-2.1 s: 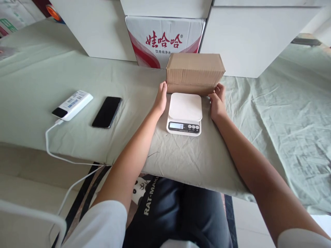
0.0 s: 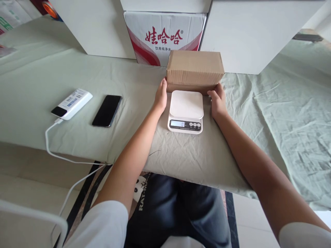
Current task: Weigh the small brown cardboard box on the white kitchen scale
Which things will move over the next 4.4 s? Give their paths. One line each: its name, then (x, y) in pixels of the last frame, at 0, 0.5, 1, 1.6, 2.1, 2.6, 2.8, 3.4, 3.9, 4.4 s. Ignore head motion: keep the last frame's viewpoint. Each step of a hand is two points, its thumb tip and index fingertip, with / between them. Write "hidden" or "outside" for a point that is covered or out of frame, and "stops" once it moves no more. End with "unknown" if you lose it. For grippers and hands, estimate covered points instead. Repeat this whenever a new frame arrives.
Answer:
small brown cardboard box: (194, 71) (195, 70) (197, 61) (197, 86) stops
right hand: (207, 88)/(209, 83) (207, 90)/(210, 83) (207, 93)/(212, 74) (210, 114)/(227, 93) (207, 113)/(224, 99) (208, 115)/(225, 99) (208, 115)/(225, 99) (229, 108)/(234, 99) (226, 105)/(229, 106) (221, 106)/(223, 108)

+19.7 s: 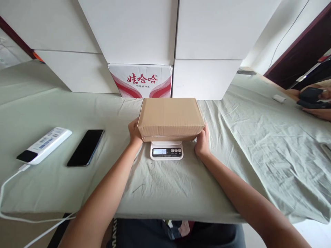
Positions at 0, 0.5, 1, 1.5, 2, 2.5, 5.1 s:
small brown cardboard box: (170, 119) (170, 119) (169, 119) (168, 109) (169, 91) (168, 102) (167, 100)
left hand: (142, 118)/(138, 128) (144, 121)/(141, 125) (140, 115)/(139, 122) (134, 114)/(138, 117) (134, 102)/(148, 99) (138, 104)/(147, 99) (139, 100)/(149, 99)
right hand: (199, 126)/(194, 125) (199, 126)/(193, 125) (199, 127)/(193, 125) (200, 128)/(193, 119) (187, 115)/(188, 101) (185, 113)/(183, 104) (187, 109)/(182, 98)

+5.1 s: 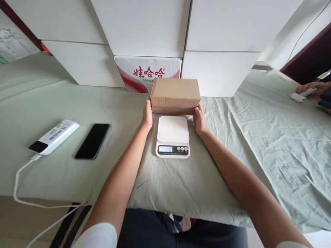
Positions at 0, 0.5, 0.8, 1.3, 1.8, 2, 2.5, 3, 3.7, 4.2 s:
small brown cardboard box: (175, 96) (175, 115) (176, 115) (175, 114) (176, 115) (176, 115) (176, 115) (176, 115) (175, 115) (179, 95)
left hand: (146, 95)/(156, 95) (137, 109)/(141, 117) (139, 113)/(142, 114) (139, 112)/(140, 116) (127, 104)/(129, 114) (129, 106)/(129, 114) (131, 108)/(130, 116) (134, 108)/(134, 117) (140, 112)/(141, 115) (148, 99)/(154, 98)
right hand: (196, 106)/(191, 95) (194, 136)/(201, 118) unknown

